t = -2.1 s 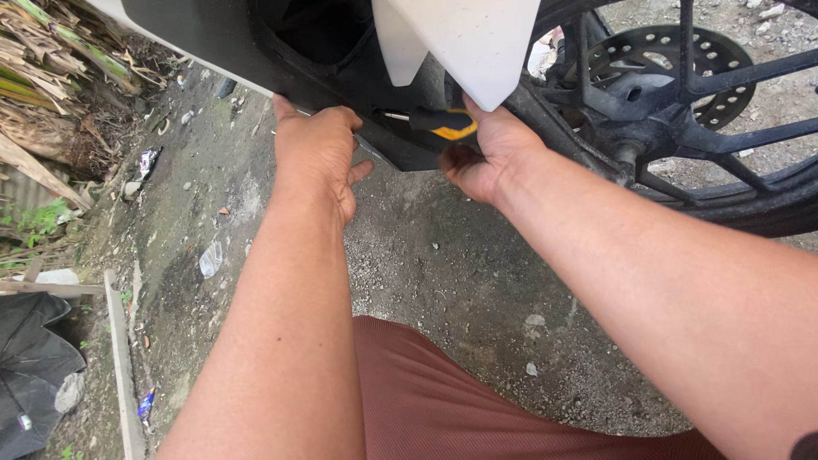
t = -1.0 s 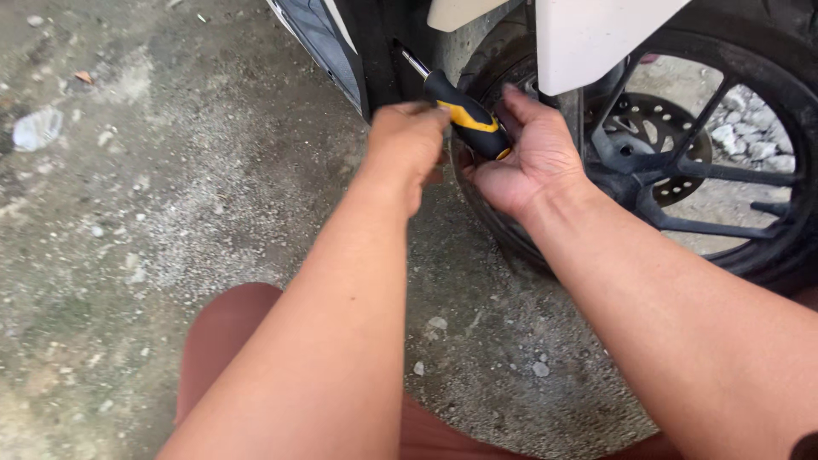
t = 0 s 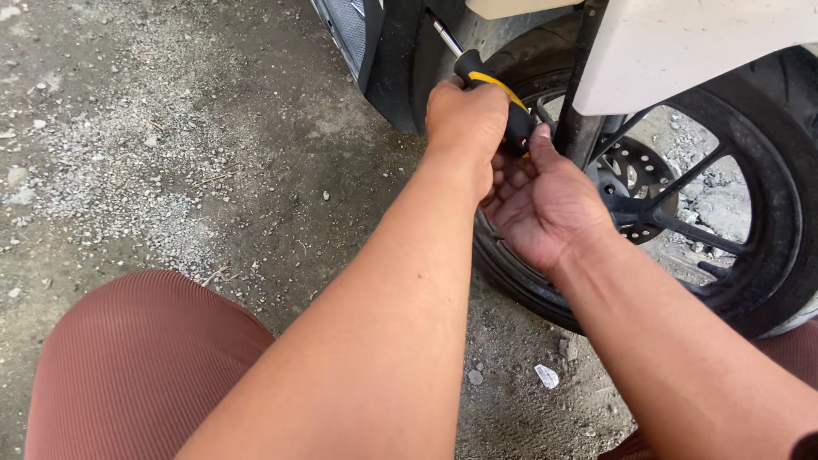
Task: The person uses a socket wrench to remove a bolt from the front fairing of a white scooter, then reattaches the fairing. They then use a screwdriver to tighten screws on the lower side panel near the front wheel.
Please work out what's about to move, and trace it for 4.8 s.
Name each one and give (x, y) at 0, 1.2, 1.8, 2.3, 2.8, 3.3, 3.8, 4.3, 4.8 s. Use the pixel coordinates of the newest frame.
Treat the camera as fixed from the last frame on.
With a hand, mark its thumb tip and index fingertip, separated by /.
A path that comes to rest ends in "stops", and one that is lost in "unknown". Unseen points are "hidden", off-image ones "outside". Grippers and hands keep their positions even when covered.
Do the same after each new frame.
black and yellow screwdriver: (492, 92) (499, 103) (489, 104) (496, 99) (498, 101) (495, 122) (442, 147) (418, 132) (424, 142)
left hand: (499, 97)/(493, 91) (529, 85)/(482, 81) (494, 85)/(461, 76) (526, 88)/(476, 77) (518, 95)/(473, 85) (500, 97)/(471, 96) (459, 131)/(432, 99) (438, 137)/(403, 94) (444, 149)/(416, 108)
right hand: (545, 122)/(506, 136) (528, 132)/(529, 104) (535, 127)/(546, 97) (548, 132)/(528, 102) (539, 140)/(553, 92) (541, 124)/(529, 111) (464, 53)/(456, 34) (452, 12)/(452, 22) (452, 22)/(453, 23)

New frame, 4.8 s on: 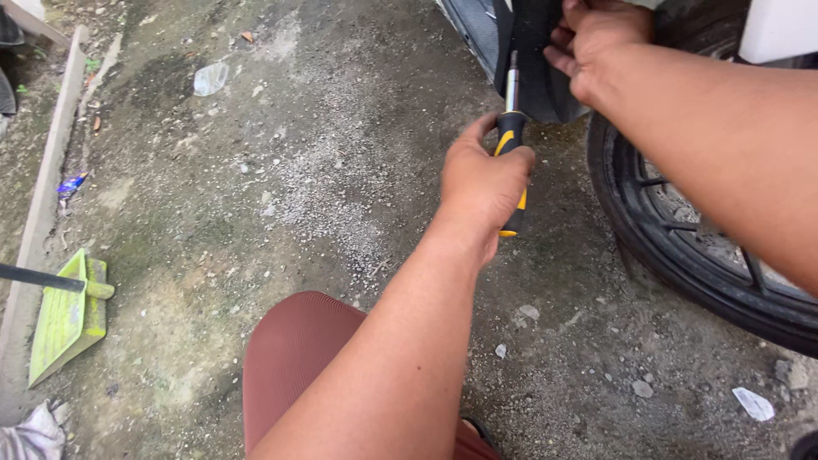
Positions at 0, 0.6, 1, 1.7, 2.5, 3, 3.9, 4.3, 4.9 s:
black and yellow screwdriver: (511, 151) (534, 143) (578, 125) (593, 119) (614, 102) (614, 104) (612, 105) (589, 110) (554, 106)
left hand: (531, 158)/(505, 113) (546, 145)/(520, 106) (586, 103)/(556, 72) (600, 91)/(566, 70) (586, 73)/(594, 68) (602, 58)/(600, 71) (622, 77)/(607, 95) (604, 95)/(586, 99) (566, 62)/(539, 78)
right hand: outside/(569, 0) (563, 2)/(565, 7) (609, 111)/(569, 120) (623, 109)/(591, 120) (667, 127)/(606, 168) (682, 123)/(635, 125) (643, 127)/(656, 96) (617, 139)/(619, 118) (555, 8)/outside

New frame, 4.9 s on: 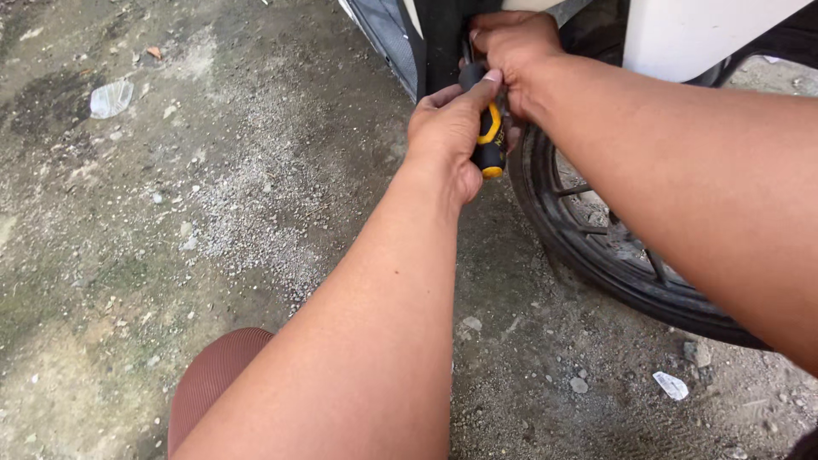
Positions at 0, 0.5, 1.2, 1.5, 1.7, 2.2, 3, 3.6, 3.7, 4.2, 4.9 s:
black and yellow screwdriver: (484, 115) (470, 142) (428, 174) (432, 180) (433, 184) (431, 194) (432, 195) (439, 189) (441, 185) (516, 184) outside
small dark screw: hidden hidden hidden hidden hidden hidden hidden hidden (516, 34) (531, 113) outside
left hand: (492, 76)/(470, 90) (473, 119)/(471, 129) (425, 149)/(419, 151) (429, 157)/(422, 158) (431, 161)/(423, 161) (431, 169)/(423, 171) (433, 172)/(421, 171) (442, 165)/(432, 160) (443, 165)/(429, 159) (514, 113)/(536, 128) outside
right hand: (476, 31)/(471, 20) (482, 24)/(480, 22) (492, 31)/(496, 35) (496, 20)/(503, 23) (495, 21)/(501, 27) (492, 9)/(496, 12) (500, 23)/(505, 27) (520, 30)/(520, 30) (522, 37)/(522, 33) (552, 109)/(541, 109) unknown

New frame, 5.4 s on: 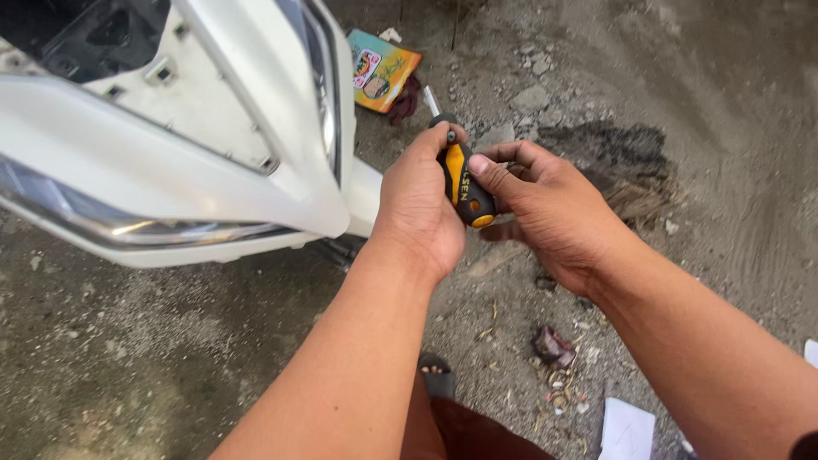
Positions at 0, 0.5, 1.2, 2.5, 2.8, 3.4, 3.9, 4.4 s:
black and yellow screwdriver: (458, 169) outside outside outside (289, 24) (275, 20) (276, 45) (264, 47)
small dark screw: (451, 135) outside hidden hidden hidden hidden hidden hidden
left hand: (441, 128)/(453, 137) outside outside outside (277, 22)/(284, 31) (285, 13)/(273, 22) (281, 41)/(276, 58) (266, 45)/(263, 57)
right hand: (482, 161)/(476, 164) outside outside outside (276, 8)/(278, 12) (264, 0)/(263, 4) (266, 32)/(267, 41) (252, 32)/(254, 41)

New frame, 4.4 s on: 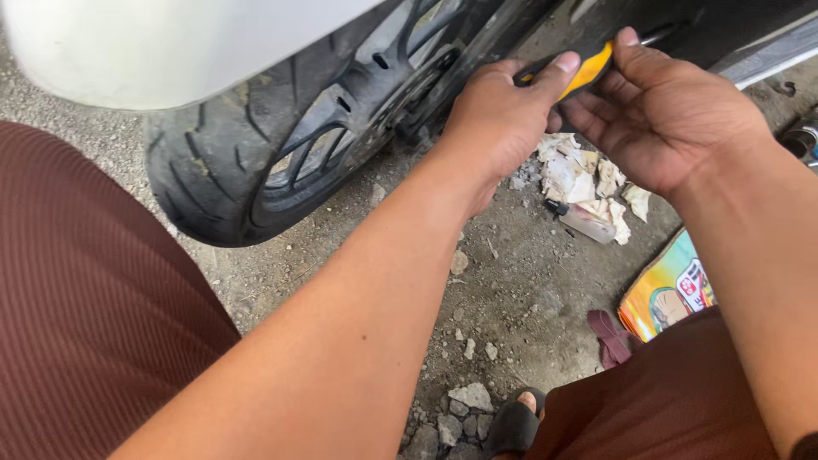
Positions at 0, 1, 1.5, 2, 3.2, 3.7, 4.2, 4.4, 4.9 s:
black and yellow screwdriver: (582, 68) (619, 70) (613, 74) (609, 80) (590, 73) (605, 60) (586, 89) (582, 69) (605, 44)
left hand: (577, 56)/(554, 69) (618, 72)/(596, 93) (624, 74)/(600, 85) (619, 88)/(591, 80) (590, 77)/(568, 137) (614, 89)/(579, 48) (553, 58)/(579, 122) (610, 74)/(550, 90) (613, 75)/(555, 79)
right hand: (627, 25)/(601, 40) (667, 39)/(640, 42) (656, 45)/(627, 57) (655, 53)/(621, 58) (628, 33)/(607, 36) (637, 44)/(622, 33) (620, 37)/(596, 45) (632, 27)/(605, 40) (698, 50)/outside

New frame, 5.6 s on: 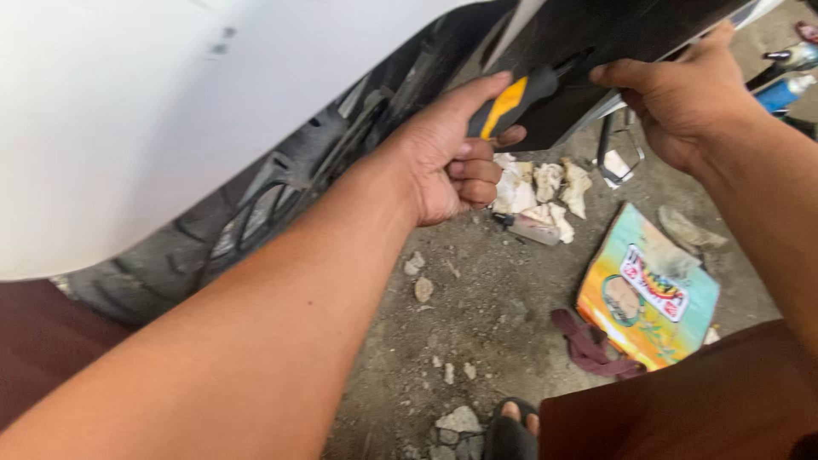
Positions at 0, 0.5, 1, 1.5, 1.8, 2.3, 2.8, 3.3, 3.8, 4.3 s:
black and yellow screwdriver: (518, 97) (523, 95) (510, 105) (525, 96) (533, 104) (521, 97) (530, 98) (552, 75) (553, 78) (541, 73)
left hand: (506, 71)/(518, 134) (546, 119)/(502, 90) (506, 75)/(520, 135) (522, 123)/(494, 141) (537, 134)/(504, 100) (518, 70)/(505, 131) (477, 68)/(518, 136) (530, 64)/(503, 120) (532, 43)/(487, 73) (545, 52)/(477, 75)
right hand: (603, 75)/(652, 10) (568, 69)/(516, 91) (563, 62)/(529, 90) (638, 74)/(642, 70) (652, 86)/(655, 69) (650, 73)/(657, 58) (576, 76)/(539, 80) (606, 26)/(572, 37) (602, 21)/(563, 42) (595, 8)/(555, 32)

